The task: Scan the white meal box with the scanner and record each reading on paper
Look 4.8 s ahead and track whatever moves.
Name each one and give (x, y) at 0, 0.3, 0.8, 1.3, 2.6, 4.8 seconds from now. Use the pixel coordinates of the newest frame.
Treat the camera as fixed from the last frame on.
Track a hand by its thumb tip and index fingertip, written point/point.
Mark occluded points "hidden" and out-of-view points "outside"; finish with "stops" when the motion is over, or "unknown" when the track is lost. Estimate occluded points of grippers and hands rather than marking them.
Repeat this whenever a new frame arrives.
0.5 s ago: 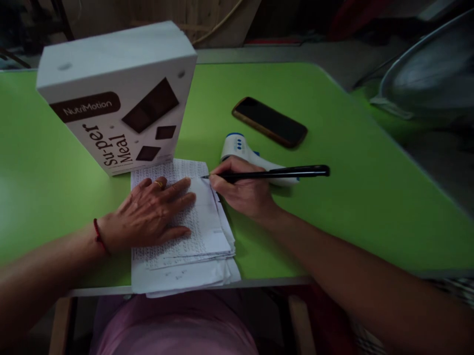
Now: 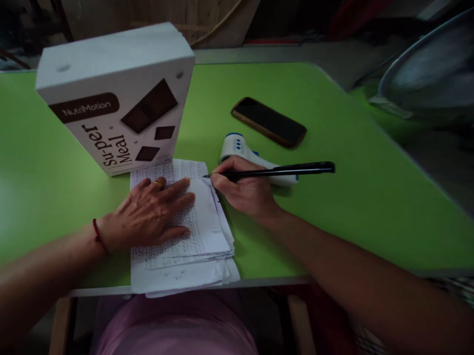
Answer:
white Su-per Meal box: (122, 107) (122, 107) (122, 107) (122, 107) (122, 107) (125, 117)
black pen: (267, 173) (267, 173) (265, 175) (269, 170) (268, 170) (193, 211)
left hand: (191, 233)/(189, 199) (191, 233)/(190, 199) (190, 233)/(189, 199) (190, 233)/(189, 199) (190, 234)/(189, 199) (121, 144)/(124, 122)
right hand: (208, 174)/(215, 181) (211, 174)/(216, 180) (211, 176)/(217, 183) (215, 173)/(219, 180) (212, 174)/(216, 180) (239, 177)/(236, 150)

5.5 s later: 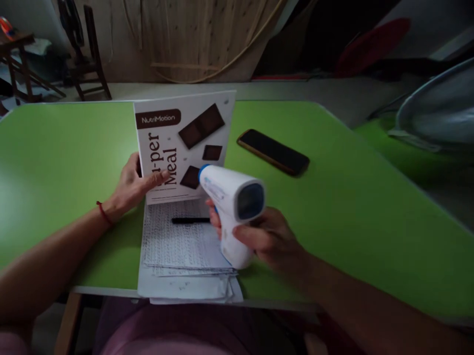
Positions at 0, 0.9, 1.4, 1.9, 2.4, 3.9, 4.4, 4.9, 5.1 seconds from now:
white Su-per Meal box: (182, 147) (183, 144) (182, 143) (182, 142) (182, 141) hidden (187, 144) (149, 133) (149, 132)
white and blue handheld scanner: (233, 209) (215, 209) (214, 208) (214, 208) (217, 208) (246, 190) (241, 186) (237, 184) (238, 183)
left hand: (170, 171)/(157, 155) (174, 189)/(163, 155) (175, 189)/(165, 156) (176, 189)/(166, 157) (176, 188)/(168, 161) unknown
right hand: (223, 224)/(225, 225) (204, 221)/(209, 226) (203, 220)/(205, 223) (202, 220)/(210, 226) (201, 219)/(210, 224) (241, 211)/(238, 202) (240, 199)/(234, 179) (239, 195)/(235, 180) (231, 212)/(226, 209)

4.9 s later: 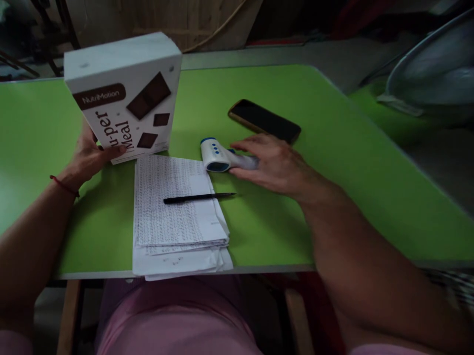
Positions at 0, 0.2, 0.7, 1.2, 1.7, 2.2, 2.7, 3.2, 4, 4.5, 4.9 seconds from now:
black pen: (200, 197) (200, 197) (230, 181) (263, 168) (251, 173) (250, 174) (252, 172) stops
left hand: (130, 153)/(121, 124) (125, 135)/(102, 102) (184, 226)/(185, 172) (183, 230)/(186, 184) stops
right hand: (230, 169)/(226, 154) (222, 186)/(217, 185) (238, 185)/(240, 186) (212, 173)/(211, 170) (204, 174)/(209, 177) (205, 175)/(207, 177) (206, 173)/(209, 178) (205, 175)/(209, 179) (206, 175)/(210, 178) (210, 172)/(214, 176) (210, 173)/(213, 178)

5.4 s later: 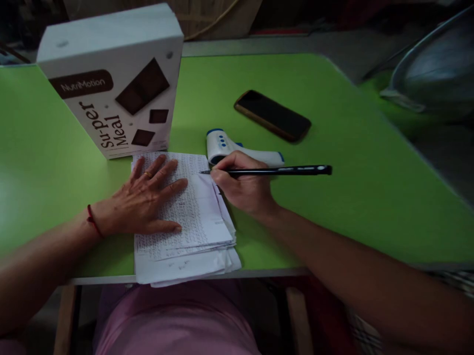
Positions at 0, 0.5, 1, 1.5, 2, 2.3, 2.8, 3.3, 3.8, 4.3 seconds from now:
white Su-per Meal box: (118, 92) (118, 92) (118, 92) (118, 92) (120, 96) (127, 102) (172, 110) (173, 115) stops
black pen: (264, 172) (258, 172) (257, 172) (241, 192) (182, 199) (176, 199) stops
white and blue handheld scanner: (236, 150) (236, 150) (236, 150) (236, 150) (236, 150) (236, 150) (305, 118) (205, 189) stops
left hand: (181, 231)/(184, 182) (182, 232)/(185, 183) (181, 231)/(184, 183) (183, 230)/(186, 183) (101, 129)/(79, 85) (123, 147)/(107, 122) (152, 154)/(140, 134) (157, 156)/(146, 138) stops
right hand: (213, 171)/(217, 176) (210, 172)/(212, 176) (209, 172)/(213, 176) (216, 174)/(210, 173) (199, 191)/(192, 192) (222, 168)/(216, 147) (246, 157)/(256, 142) (192, 207)/(199, 205) (191, 208)/(201, 213) (191, 206)/(202, 212)

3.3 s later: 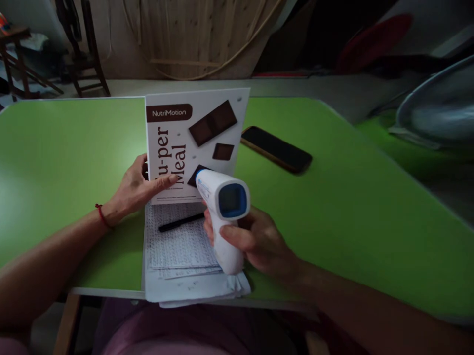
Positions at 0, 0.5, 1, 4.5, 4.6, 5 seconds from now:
white and blue handheld scanner: (224, 212) (226, 213) (226, 215) (218, 215) (217, 216) (217, 219)
right hand: (211, 227)/(215, 225) (210, 227)/(217, 233) (209, 226)/(218, 233) (206, 235)/(208, 232) (205, 235)/(207, 231) (206, 235)/(200, 227)

